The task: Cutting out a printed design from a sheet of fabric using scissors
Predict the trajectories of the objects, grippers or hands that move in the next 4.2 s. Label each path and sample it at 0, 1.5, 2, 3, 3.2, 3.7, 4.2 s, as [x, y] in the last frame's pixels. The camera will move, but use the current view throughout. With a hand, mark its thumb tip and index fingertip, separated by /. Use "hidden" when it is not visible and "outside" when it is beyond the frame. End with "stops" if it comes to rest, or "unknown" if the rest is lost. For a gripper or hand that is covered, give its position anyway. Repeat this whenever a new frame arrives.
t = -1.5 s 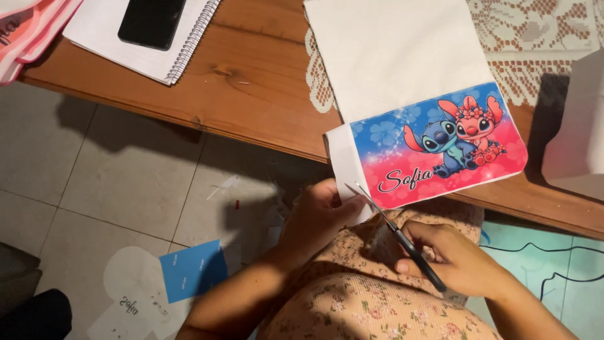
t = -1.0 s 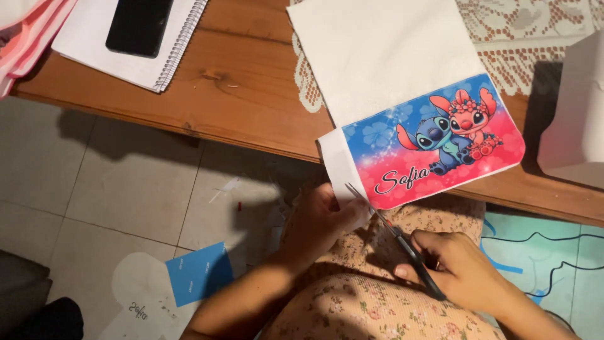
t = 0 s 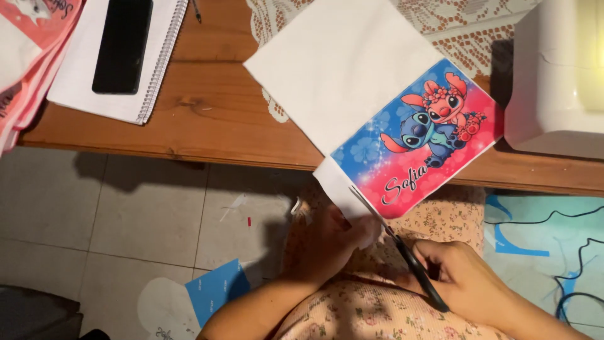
black-handled scissors: [402, 248] [393, 242] [391, 239] [381, 233] [381, 235] stops
white fabric with Stitch print: [372, 94] [374, 104] [375, 106] [373, 113] [369, 117] [373, 118] [374, 118]
left hand: [374, 225]/[361, 245] [351, 209]/[348, 217] [355, 212]/[357, 215] [363, 222]/[351, 231] [350, 214]/[352, 195] [331, 203]/[340, 198] [333, 195]/[336, 205]
right hand: [398, 279]/[436, 278] [389, 271]/[421, 270] [387, 266]/[412, 264] [380, 257]/[411, 253] [375, 259]/[403, 258] [390, 262]/[407, 260] [391, 259]/[399, 257]

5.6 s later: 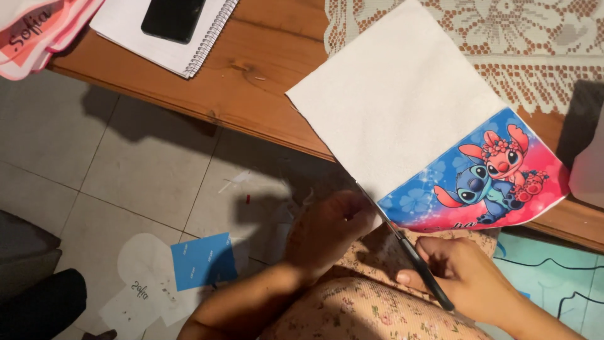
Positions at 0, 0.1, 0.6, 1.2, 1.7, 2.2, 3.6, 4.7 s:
white fabric with Stitch print: [425, 134] [424, 135] [422, 138] [425, 144] [425, 145] [427, 146] [433, 150] [434, 155]
left hand: [375, 216]/[376, 227] [373, 217]/[367, 232] [372, 219]/[369, 224] [373, 226]/[374, 231] [376, 227]/[377, 235] [382, 228]/[387, 228] [399, 231]/[400, 238] [402, 230]/[415, 237]
right hand: [399, 276]/[441, 279] [396, 275]/[437, 277] [396, 274]/[438, 278] [396, 273]/[436, 273] [400, 274]/[439, 277] [403, 272]/[442, 272] [394, 274]/[430, 270] [390, 271]/[427, 266]

